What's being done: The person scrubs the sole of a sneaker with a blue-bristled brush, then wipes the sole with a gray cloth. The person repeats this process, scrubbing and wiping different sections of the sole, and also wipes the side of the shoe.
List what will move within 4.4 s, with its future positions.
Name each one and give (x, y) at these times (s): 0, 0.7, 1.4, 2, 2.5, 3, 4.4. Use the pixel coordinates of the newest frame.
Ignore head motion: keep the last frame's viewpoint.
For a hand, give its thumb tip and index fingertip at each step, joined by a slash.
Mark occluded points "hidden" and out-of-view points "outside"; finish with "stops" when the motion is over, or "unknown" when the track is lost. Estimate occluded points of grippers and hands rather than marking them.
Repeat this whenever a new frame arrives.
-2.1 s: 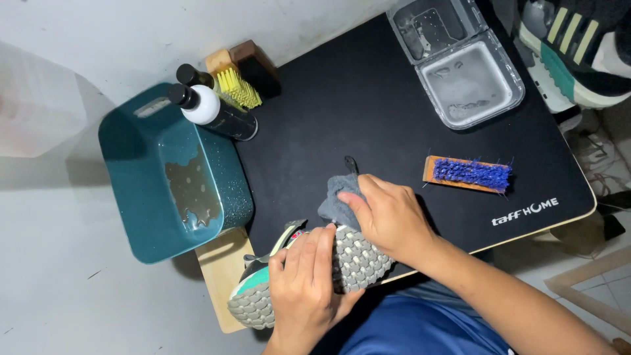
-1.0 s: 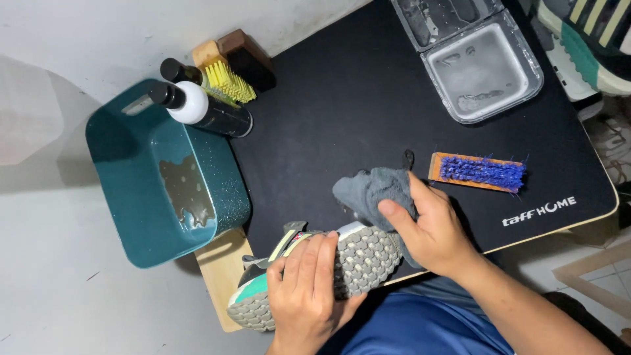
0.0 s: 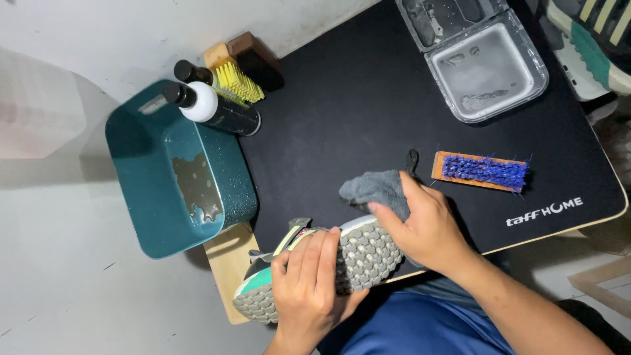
gray and teal striped sneaker: (317, 269) (325, 251) (323, 251) (317, 255) (316, 260) (319, 285) (311, 298)
gray cloth: (380, 192) (380, 189) (378, 186) (378, 193) (378, 192) (391, 191) (423, 300)
left hand: (369, 290)/(333, 231) (372, 268)/(334, 223) (368, 267)/(334, 222) (364, 273)/(332, 224) (365, 279)/(331, 226) (371, 304)/(332, 242) (372, 310)/(325, 248)
right hand: (374, 204)/(389, 195) (380, 215)/(372, 186) (373, 211)/(364, 185) (374, 215)/(386, 196) (375, 215)/(380, 194) (407, 191)/(386, 174) (441, 302)/(425, 277)

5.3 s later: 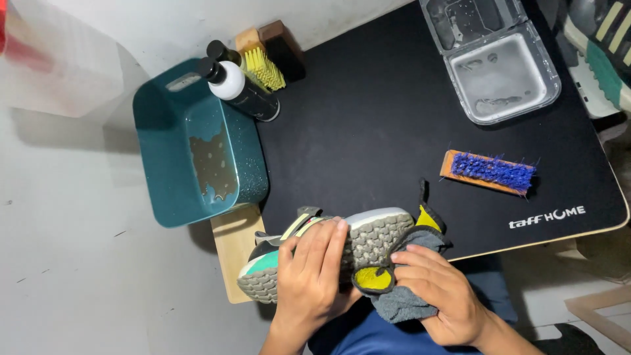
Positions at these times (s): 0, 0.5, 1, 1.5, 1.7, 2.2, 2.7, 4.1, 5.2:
gray and teal striped sneaker: (327, 254) (329, 254) (325, 256) (321, 256) (313, 253) (323, 251) (325, 247) (334, 244) (334, 237)
gray cloth: (406, 276) (410, 277) (439, 275) (390, 251) (362, 266) (449, 261) (411, 224) (378, 212) (400, 211)
left hand: (368, 275)/(342, 226) (310, 294)/(279, 264) (300, 293)/(277, 271) (271, 274)/(279, 273) (271, 268)/(277, 264) (297, 291)/(253, 265) (329, 292)/(244, 269) (332, 294)/(252, 278) (322, 282)/(258, 256)
right hand: (412, 302)/(395, 285) (416, 295)/(400, 284) (472, 259)/(433, 270) (390, 261)/(381, 241) (336, 338)/(328, 276) (448, 273)/(437, 263) (403, 224)/(426, 191) (373, 198)/(370, 194) (403, 211)/(392, 192)

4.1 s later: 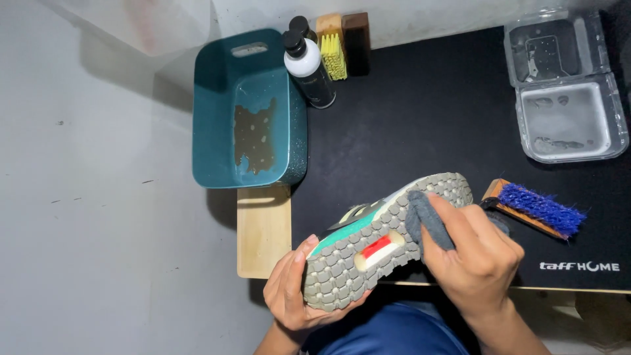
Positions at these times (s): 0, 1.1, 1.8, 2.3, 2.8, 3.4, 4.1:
gray and teal striped sneaker: (385, 240) (379, 233) (386, 231) (385, 208) (398, 181) (400, 179) (395, 185)
gray cloth: (434, 219) (451, 224) (431, 259) (442, 245) (391, 267) (421, 237) (418, 246)
left hand: (369, 287)/(299, 252) (356, 274)/(303, 233) (361, 276)/(307, 233) (368, 255)/(305, 221) (377, 236)/(321, 195) (382, 228)/(323, 193) (383, 231)/(312, 197)
right hand: (431, 205)/(430, 200) (452, 225)/(448, 203) (418, 258)/(410, 237) (454, 235)/(454, 216) (379, 272)/(372, 246) (424, 232)/(414, 216) (425, 237)/(421, 213)

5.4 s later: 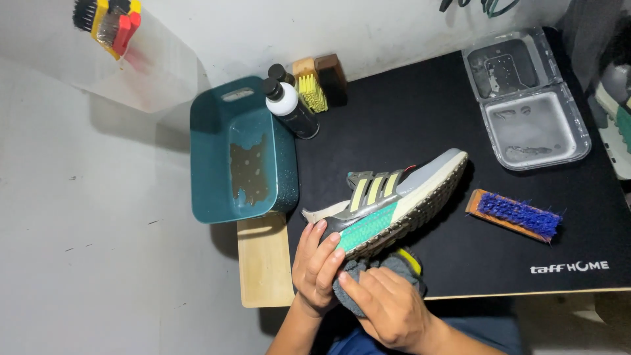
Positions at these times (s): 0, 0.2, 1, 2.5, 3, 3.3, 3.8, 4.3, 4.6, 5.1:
gray and teal striped sneaker: (389, 205) (389, 204) (385, 206) (387, 267) (384, 256) (376, 261) (374, 246) (358, 222) (350, 218) (390, 202)
gray cloth: (375, 278) (416, 250) (387, 250) (424, 329) (424, 329) (424, 329) (478, 289) (431, 82) (396, 75) (406, 81)
left hand: (340, 271)/(338, 254) (346, 262)/(341, 256) (367, 251)/(323, 233) (372, 293)/(333, 242) (377, 272)/(329, 230) (380, 295)/(322, 226) (389, 290)/(340, 195) (377, 259)/(327, 175) (370, 256)/(324, 175) (369, 265)/(333, 180)
right hand: (353, 305)/(342, 277) (408, 260)/(389, 241) (383, 261)/(378, 240) (440, 300)/(445, 240) (430, 309)/(450, 251) (421, 306)/(447, 252) (474, 265)/(495, 222) (401, 60)/(413, 33) (373, 116)/(369, 105) (439, 168)/(424, 143)

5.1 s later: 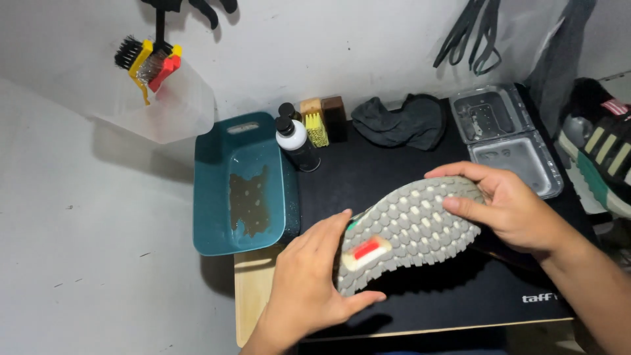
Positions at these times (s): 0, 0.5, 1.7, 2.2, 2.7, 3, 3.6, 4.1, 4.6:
gray and teal striped sneaker: (400, 235) (395, 242) (421, 230) (429, 229) (423, 223) (420, 232) (418, 236) (424, 229) (417, 232)
blue-bristled wooden brush: (506, 248) (509, 247) (533, 157) (503, 158) (518, 150) (510, 160) (509, 155) (527, 152) (501, 173)
left hand: (384, 296)/(349, 213) (361, 305)/(323, 257) (387, 283)/(352, 225) (408, 274)/(380, 221) (414, 266)/(383, 225) (409, 268)/(386, 242) (452, 265)/(426, 216) (413, 266)/(401, 197) (408, 265)/(400, 200)
right hand: (442, 203)/(427, 180) (498, 256)/(512, 207) (538, 171)/(556, 137) (511, 168)/(523, 138) (537, 164)/(551, 131) (534, 174)/(537, 143) (547, 165)/(547, 136) (556, 174)/(567, 138) (514, 174)/(521, 161)

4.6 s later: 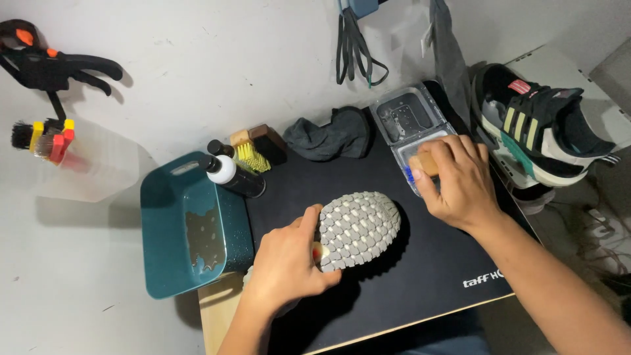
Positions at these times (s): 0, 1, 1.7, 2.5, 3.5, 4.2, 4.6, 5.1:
gray and teal striped sneaker: (340, 239) (318, 233) (323, 236) (325, 237) (325, 247) (329, 242) (329, 237) (315, 246)
blue-bristled wooden brush: (424, 166) (414, 171) (386, 200) (355, 224) (356, 251) (322, 310) (314, 288) (310, 247)
left hand: (334, 272)/(322, 211) (321, 265)/(295, 211) (325, 267)/(301, 215) (326, 270)/(307, 217) (314, 297)/(290, 244) (315, 295)/(290, 242) (307, 301)/(289, 241) (308, 292)/(284, 243)
right hand: (415, 169)/(423, 155) (404, 167)/(411, 156) (375, 200)/(382, 189) (343, 227)/(349, 209) (340, 258)/(352, 231) (308, 325)/(314, 289) (299, 307)/(307, 265) (294, 261)/(303, 229)

